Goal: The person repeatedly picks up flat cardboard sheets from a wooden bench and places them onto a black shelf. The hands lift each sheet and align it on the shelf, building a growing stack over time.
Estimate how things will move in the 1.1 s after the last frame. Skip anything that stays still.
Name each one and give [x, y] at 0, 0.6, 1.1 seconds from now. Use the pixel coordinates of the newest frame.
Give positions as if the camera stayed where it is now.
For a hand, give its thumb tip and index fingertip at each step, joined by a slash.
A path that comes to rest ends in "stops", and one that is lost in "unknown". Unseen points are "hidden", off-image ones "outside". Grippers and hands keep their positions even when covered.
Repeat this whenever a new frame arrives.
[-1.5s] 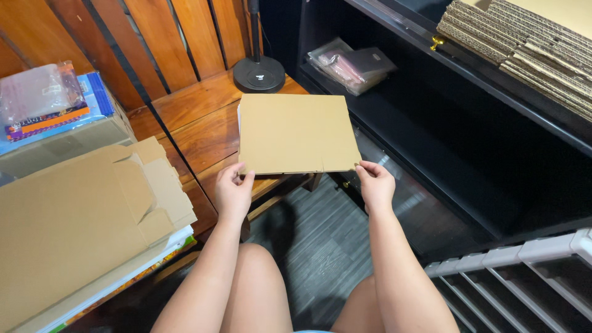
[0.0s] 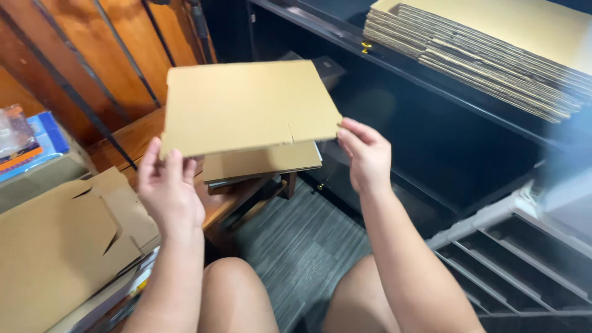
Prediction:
flat brown cardboard sheet: [248, 106] outside outside
left hand: [176, 151]/[154, 140] outside outside
right hand: [337, 132]/[347, 120] [541, 17]/[564, 3] outside

